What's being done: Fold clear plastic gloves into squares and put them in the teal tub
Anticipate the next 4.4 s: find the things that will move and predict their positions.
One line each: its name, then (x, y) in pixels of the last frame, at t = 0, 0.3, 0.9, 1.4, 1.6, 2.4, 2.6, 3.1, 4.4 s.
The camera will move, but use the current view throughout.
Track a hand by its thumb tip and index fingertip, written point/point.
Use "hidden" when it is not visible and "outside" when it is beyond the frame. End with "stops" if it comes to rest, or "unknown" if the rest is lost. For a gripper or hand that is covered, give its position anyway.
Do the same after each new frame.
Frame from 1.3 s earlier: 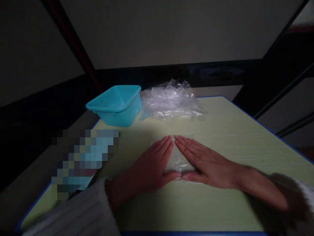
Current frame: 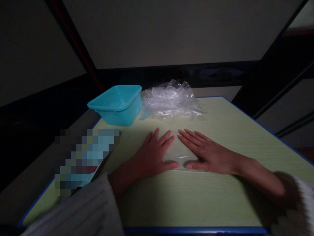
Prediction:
clear plastic glove: (179, 152) (180, 152) (178, 151) (181, 141) (180, 137) (179, 157) (180, 157) (175, 157) (176, 148)
left hand: (178, 167)/(174, 138) (174, 156)/(173, 136) (172, 172)/(168, 160) (166, 152)/(167, 153) (163, 141)/(163, 147) (165, 140)/(157, 147) (167, 145)/(162, 144) (154, 131)/(145, 120) (155, 133)/(154, 127)
right hand: (186, 169)/(177, 137) (190, 167)/(179, 141) (199, 166)/(192, 167) (196, 140)/(196, 146) (199, 133)/(200, 139) (189, 136)/(194, 136) (192, 134)/(194, 133) (202, 159)/(203, 150) (193, 158)/(185, 126)

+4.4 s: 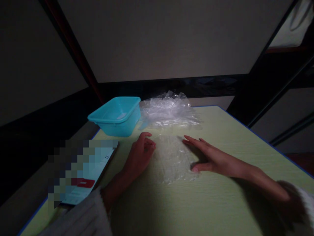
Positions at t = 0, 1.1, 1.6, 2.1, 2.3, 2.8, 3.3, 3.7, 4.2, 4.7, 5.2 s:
clear plastic glove: (174, 159) (174, 160) (176, 158) (176, 155) (174, 151) (174, 152) (172, 144) (170, 144) (170, 144) (171, 143) (173, 144)
left hand: (153, 145)/(152, 138) (156, 146)/(156, 140) (169, 167)/(175, 159) (178, 187)/(181, 164) (174, 169)/(180, 169) (171, 168)/(175, 162) (162, 152)/(161, 148) (155, 147)/(148, 134) (155, 149)/(146, 131) (156, 146)/(146, 129) (159, 149)/(148, 129)
right hand: (191, 170)/(182, 137) (202, 180)/(198, 171) (205, 174)/(206, 181) (204, 167)/(204, 172) (202, 164)/(202, 168) (193, 159)/(186, 159) (185, 143)/(191, 147) (184, 140)/(186, 137) (186, 140)/(186, 134) (188, 139)/(186, 133) (190, 140)/(187, 133)

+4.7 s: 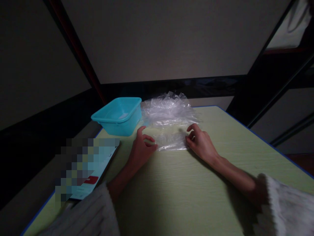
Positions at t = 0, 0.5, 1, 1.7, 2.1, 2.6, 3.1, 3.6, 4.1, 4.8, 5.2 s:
clear plastic glove: (171, 142) (173, 143) (174, 142) (173, 142) (173, 143) (175, 145) (172, 150) (171, 147) stops
left hand: (157, 145)/(147, 128) (159, 148)/(149, 128) (160, 148)/(150, 128) (155, 148)/(153, 130) (151, 149)/(154, 133) (157, 152)/(167, 139) (163, 152)/(170, 144) (183, 174)/(190, 157) (181, 176)/(186, 155) (186, 184)/(188, 155) (187, 184)/(189, 156)
right hand: (187, 138)/(185, 132) (190, 139)/(187, 132) (191, 140)/(188, 133) (191, 138)/(189, 135) (191, 147)/(191, 149) (192, 155)/(194, 160) (188, 164)/(181, 168) (193, 145)/(188, 150) (198, 159)/(192, 166) (199, 165)/(189, 167) (199, 166)/(193, 170)

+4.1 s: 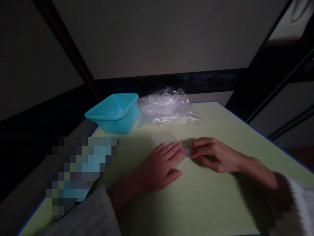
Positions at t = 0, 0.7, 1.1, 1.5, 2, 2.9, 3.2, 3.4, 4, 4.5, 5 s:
left hand: (180, 173)/(185, 152) (185, 181)/(187, 153) (186, 182)/(188, 153) (186, 186)/(187, 155) (184, 189)/(187, 157) (186, 190)/(188, 158) (178, 169)/(178, 146) (167, 156)/(168, 140) (173, 163)/(176, 162) (174, 166)/(174, 168) (176, 169)/(175, 165)
right hand: (197, 156)/(192, 163) (198, 163)/(188, 165) (198, 163)/(192, 167) (198, 163)/(194, 169) (198, 163)/(192, 168) (196, 158)/(186, 160) (196, 157)/(185, 160) (196, 157)/(185, 160) (192, 155)/(195, 158) (188, 156)/(194, 161) (188, 155)/(191, 158)

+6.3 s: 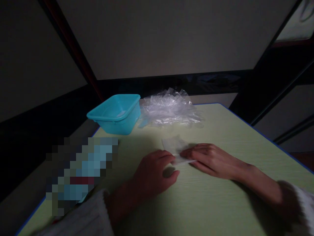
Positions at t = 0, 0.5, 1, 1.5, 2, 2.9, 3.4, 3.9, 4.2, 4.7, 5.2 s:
left hand: (175, 169)/(178, 163) (166, 151)/(167, 154) (164, 149)/(160, 132) (163, 150)/(161, 135) (180, 170)/(175, 147) (181, 172)/(176, 148) (180, 171)/(175, 148) (180, 171)/(175, 147) (180, 172)/(173, 146) stops
right hand: (189, 161)/(185, 161) (181, 142)/(187, 147) (183, 142)/(183, 137) (184, 143)/(183, 136) (184, 143)/(181, 136) (171, 167)/(171, 143) (173, 167)/(172, 142) (180, 167)/(180, 141) unknown

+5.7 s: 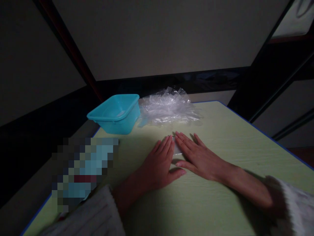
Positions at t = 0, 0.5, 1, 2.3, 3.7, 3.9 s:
clear plastic glove: (176, 146) (176, 146) (175, 146) (180, 142) (171, 144) (160, 141)
left hand: (186, 172)/(175, 144) (184, 174)/(174, 144) (181, 170)/(173, 140) (174, 150)/(172, 147) (156, 130)/(156, 134) (136, 125)/(138, 127)

